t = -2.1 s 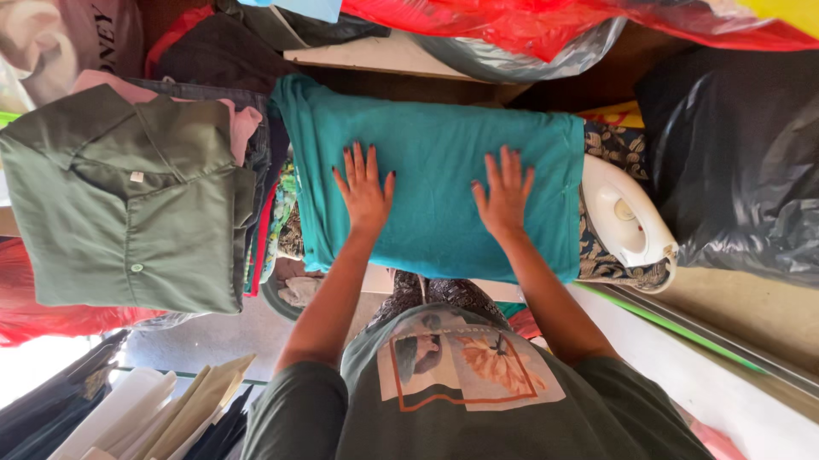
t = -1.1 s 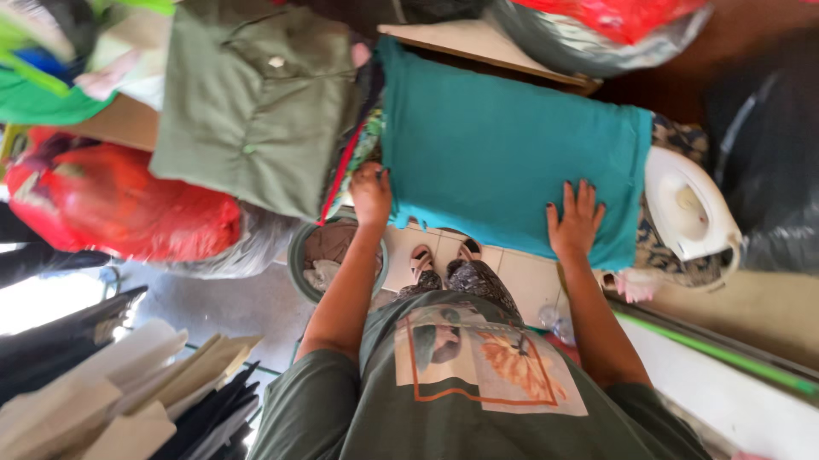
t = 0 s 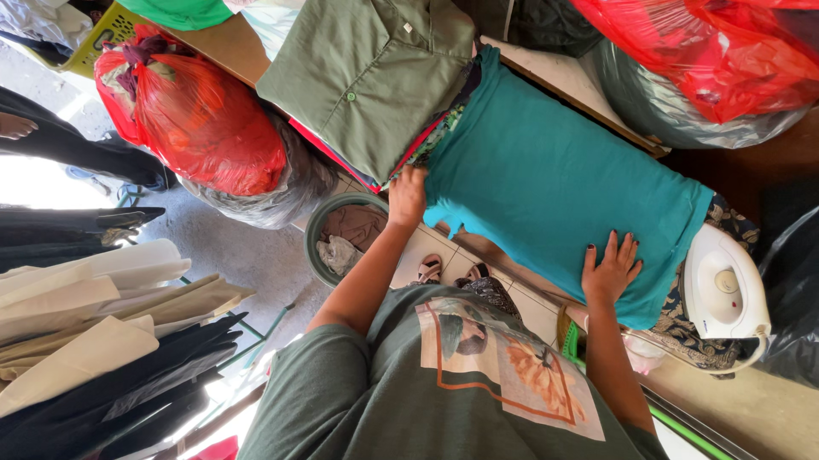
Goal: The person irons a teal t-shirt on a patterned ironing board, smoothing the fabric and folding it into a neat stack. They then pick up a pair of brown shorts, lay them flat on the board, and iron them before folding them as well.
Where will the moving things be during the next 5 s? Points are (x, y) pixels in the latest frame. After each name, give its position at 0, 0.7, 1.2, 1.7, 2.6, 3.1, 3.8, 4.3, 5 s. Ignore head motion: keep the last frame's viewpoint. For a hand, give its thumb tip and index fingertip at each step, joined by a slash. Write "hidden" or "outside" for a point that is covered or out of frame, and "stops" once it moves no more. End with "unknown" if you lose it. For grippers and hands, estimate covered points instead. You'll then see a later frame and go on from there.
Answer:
teal t-shirt: (563, 187) (548, 190) (541, 186) (527, 184) (502, 187) (516, 182) (551, 187) (540, 183) (529, 179)
white clothes iron: (726, 284) (726, 284) (726, 284) (726, 284) (726, 284) (726, 284) (726, 284) (709, 272) (583, 231)
left hand: (417, 184)/(423, 172) (464, 188)/(456, 159) (530, 272)/(542, 242) (580, 278)/(586, 247) (629, 327)/(642, 314) (495, 206)/(492, 183) (445, 181)/(440, 151) (487, 222)/(489, 192) (456, 192)/(447, 164)
right hand: (591, 244)/(614, 228) (563, 258)/(586, 240) (627, 300)/(647, 296) (636, 291)/(653, 270) (675, 192)/(680, 176) (582, 224)/(600, 198) (598, 241)/(618, 220) (692, 264)/(726, 245) (554, 231)/(572, 211)

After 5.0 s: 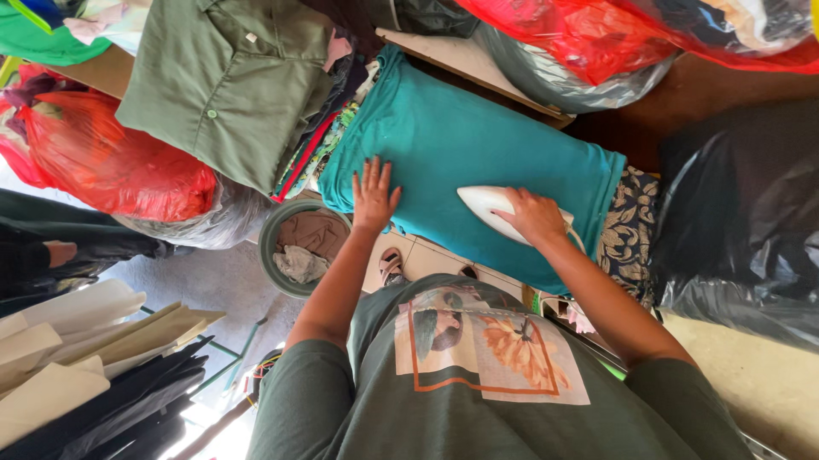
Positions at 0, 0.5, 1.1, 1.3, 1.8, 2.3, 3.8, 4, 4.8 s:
teal t-shirt: (467, 166) (464, 167) (460, 169) (459, 173) (462, 187) (466, 197) (488, 195) stops
white clothes iron: (509, 212) (461, 209) (413, 192) (397, 206) (439, 223) (600, 309) (635, 294) (639, 283) (646, 268)
left hand: (398, 189)/(385, 162) (322, 202)/(306, 188) (298, 199)/(295, 189) (303, 204)/(298, 190) (378, 188)/(365, 164) (390, 193)/(375, 162) (442, 200)/(432, 172) (442, 204)/(434, 175) (400, 212)/(389, 183)
right hand: (494, 214)/(509, 192) (454, 223)/(459, 199) (409, 199)/(422, 178) (389, 225)/(391, 200) (427, 222)/(445, 203) (596, 292)/(621, 302) (639, 291)/(646, 265) (646, 273)/(658, 253) (560, 272)/(581, 253)

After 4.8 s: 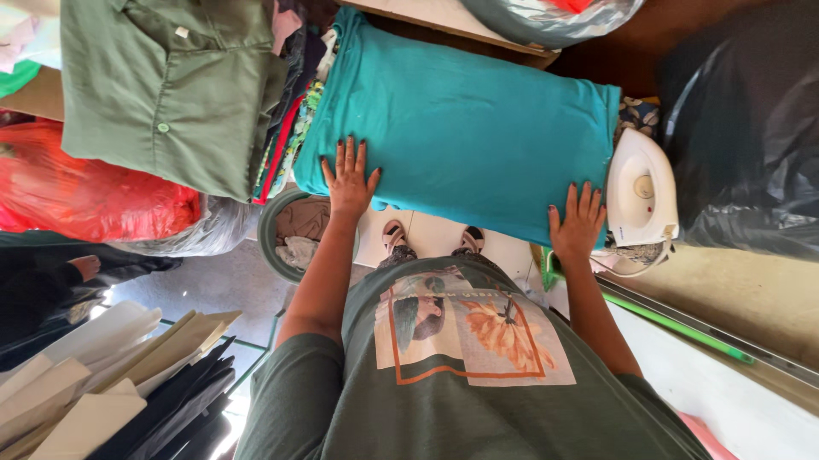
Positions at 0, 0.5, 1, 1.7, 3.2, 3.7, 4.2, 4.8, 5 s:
teal t-shirt: (463, 134) (463, 134) (463, 134) (470, 132) (462, 125) (473, 118) (466, 110) stops
left hand: (378, 170)/(361, 141) (365, 171)/(344, 139) (359, 175)/(340, 145) (332, 179)/(325, 180) (294, 150)/(310, 157) (321, 96)/(333, 100) (349, 152)/(333, 130) (350, 172)/(340, 168) (357, 158)/(352, 158)
right hand: (552, 206)/(573, 183) (555, 205)/(577, 183) (552, 206)/(573, 185) (570, 233)/(561, 232) (610, 210)/(605, 213) (600, 161)/(602, 157) (543, 178)/(566, 157) (448, 174)/(443, 161) (416, 191)/(411, 177)

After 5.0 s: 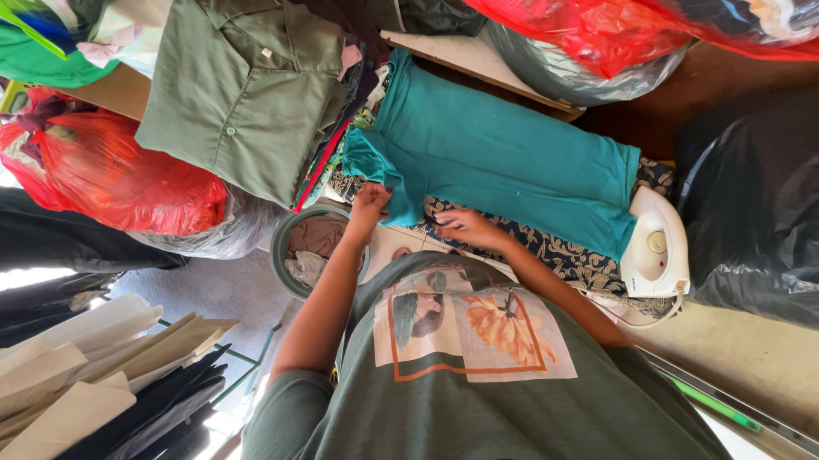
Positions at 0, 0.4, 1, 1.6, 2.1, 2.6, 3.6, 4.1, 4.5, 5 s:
left hand: (389, 192)/(384, 191) (389, 168)/(394, 167) (338, 131)/(375, 147) (367, 156)/(377, 144) (358, 150)/(375, 146) (359, 156)/(369, 150) (356, 144)/(358, 144) (360, 148)/(357, 147) (359, 157)/(352, 151) (385, 175)/(389, 178)
right hand: (442, 230)/(438, 216) (475, 187)/(473, 180) (519, 193)/(506, 178) (580, 183)/(587, 169) (559, 177)/(561, 166) (567, 208)/(565, 193) (601, 164)/(604, 154) (549, 194)/(559, 187) (555, 223)/(567, 211) (594, 251)/(582, 253)

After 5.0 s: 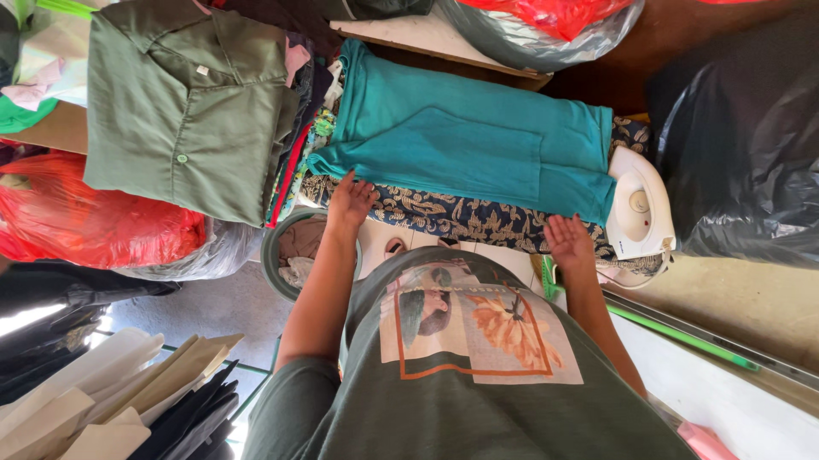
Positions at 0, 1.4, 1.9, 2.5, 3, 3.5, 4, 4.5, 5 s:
left hand: (352, 170)/(358, 172) (323, 163)/(320, 160) (329, 194)/(325, 192) (434, 191)/(422, 159) (437, 197)/(427, 164) (446, 193)/(434, 159) (460, 169)/(448, 138) (479, 163)/(468, 131) (506, 121)/(510, 120)
right hand: (575, 212)/(564, 216) (607, 207)/(612, 197) (580, 235)/(592, 224) (478, 212)/(488, 183) (522, 202)/(545, 179) (550, 200)/(574, 178) (597, 131)/(611, 113) (626, 94)/(636, 89) (615, 83)/(610, 78)

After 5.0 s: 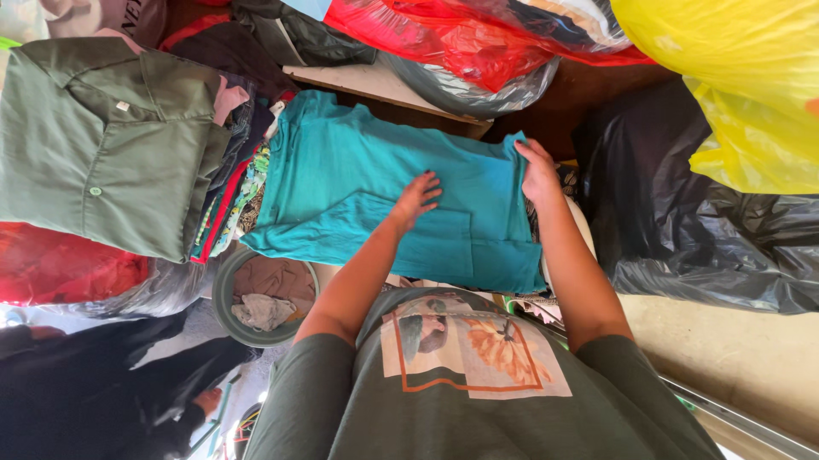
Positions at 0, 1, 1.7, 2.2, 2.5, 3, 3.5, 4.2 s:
teal t-shirt: (397, 194) (402, 211) (414, 203) (428, 190) (427, 194) (429, 188) (433, 193) (426, 232)
left hand: (427, 176)/(433, 173) (393, 149)/(404, 142) (399, 148)/(395, 120) (350, 112)/(353, 106) (346, 129)/(342, 116) (332, 115)/(337, 109) (330, 118)/(332, 106) (317, 219)/(325, 201)
right hand: (518, 144)/(514, 138) (482, 196)/(484, 190) (547, 140)/(548, 133) (575, 131)/(576, 126) (551, 131)/(550, 128) (568, 130)/(564, 118) (579, 141)/(579, 130) (543, 266)/(541, 257)

